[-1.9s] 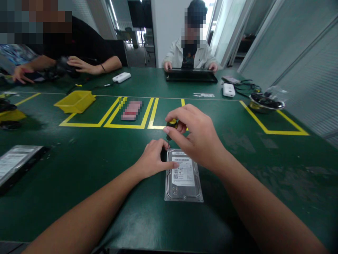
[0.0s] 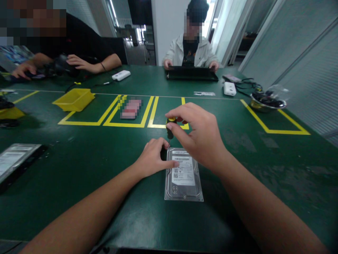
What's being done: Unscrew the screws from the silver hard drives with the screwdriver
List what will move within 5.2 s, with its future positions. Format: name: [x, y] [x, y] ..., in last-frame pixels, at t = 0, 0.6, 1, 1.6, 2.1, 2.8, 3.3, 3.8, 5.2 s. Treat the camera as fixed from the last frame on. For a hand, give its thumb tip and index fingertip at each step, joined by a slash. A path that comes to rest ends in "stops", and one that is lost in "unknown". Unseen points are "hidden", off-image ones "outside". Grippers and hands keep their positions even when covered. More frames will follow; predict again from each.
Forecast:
black and yellow screwdriver: [170, 132] [170, 132] [170, 132] [168, 132] [169, 134] [168, 136] stops
right hand: [172, 124]/[166, 120] [170, 126]/[168, 125] [173, 125]/[167, 122] [175, 126]/[166, 122] [172, 125]/[169, 125] [169, 128]/[165, 125] [172, 129]/[165, 125] [169, 129]/[165, 125] [165, 131]/[169, 125]

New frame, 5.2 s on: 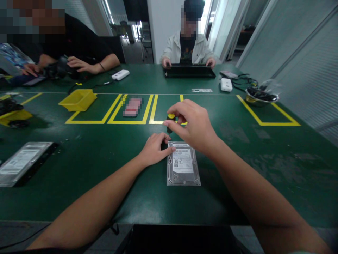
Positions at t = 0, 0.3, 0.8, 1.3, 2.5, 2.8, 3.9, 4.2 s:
left hand: [175, 148]/[169, 142] [172, 145]/[168, 143] [167, 141]/[167, 144] [167, 141]/[167, 144] [167, 142]/[168, 144] [177, 150]/[169, 143] stops
right hand: [166, 123]/[169, 118] [167, 119]/[168, 116] [175, 119]/[163, 119] [174, 119]/[164, 118] [171, 119]/[167, 119] [171, 119]/[166, 118] [173, 120]/[163, 119] [175, 121]/[163, 120]

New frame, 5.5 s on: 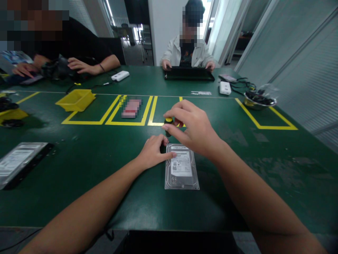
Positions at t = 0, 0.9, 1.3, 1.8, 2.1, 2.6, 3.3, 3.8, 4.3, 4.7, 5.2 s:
right hand: [166, 126]/[165, 120] [165, 123]/[169, 120] [164, 123]/[167, 121] [172, 125]/[166, 124] [172, 123]/[168, 122] [177, 125]/[163, 125] [174, 124]/[163, 119] [174, 123]/[166, 121] [177, 124]/[162, 119] [175, 124]/[162, 117] [167, 126]/[163, 121]

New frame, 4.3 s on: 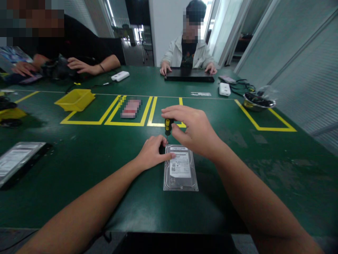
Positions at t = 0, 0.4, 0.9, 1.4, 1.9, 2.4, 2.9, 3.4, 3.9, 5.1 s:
right hand: [176, 125]/[161, 120] [174, 125]/[161, 118] [165, 126]/[162, 122] [167, 127]/[160, 121] [176, 125]/[162, 122] [170, 125]/[161, 122] [169, 125]/[160, 118] [163, 125]/[170, 123] [161, 125]/[171, 121] [178, 123]/[160, 118]

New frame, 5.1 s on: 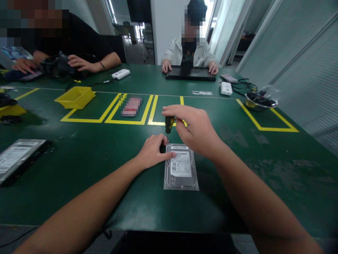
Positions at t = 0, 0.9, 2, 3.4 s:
right hand: [180, 121]/[162, 116] [177, 123]/[164, 119] [174, 121]/[163, 117] [171, 121]/[164, 114]

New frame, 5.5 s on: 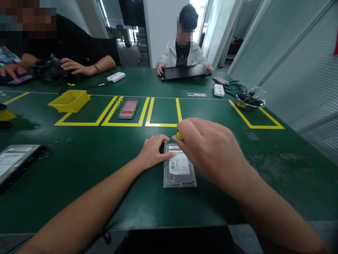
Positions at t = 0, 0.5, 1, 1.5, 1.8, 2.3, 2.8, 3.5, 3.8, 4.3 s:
black and yellow screwdriver: [178, 135] [204, 142] [213, 141] stops
right hand: [180, 138]/[181, 141] [203, 146]/[206, 145] [214, 146]/[218, 142] [216, 146]/[220, 141] [222, 149]/[227, 146] [273, 145]/[276, 149] [276, 147]/[277, 149] [274, 146]/[273, 148] [276, 146]/[275, 149] [240, 131]/[238, 132]

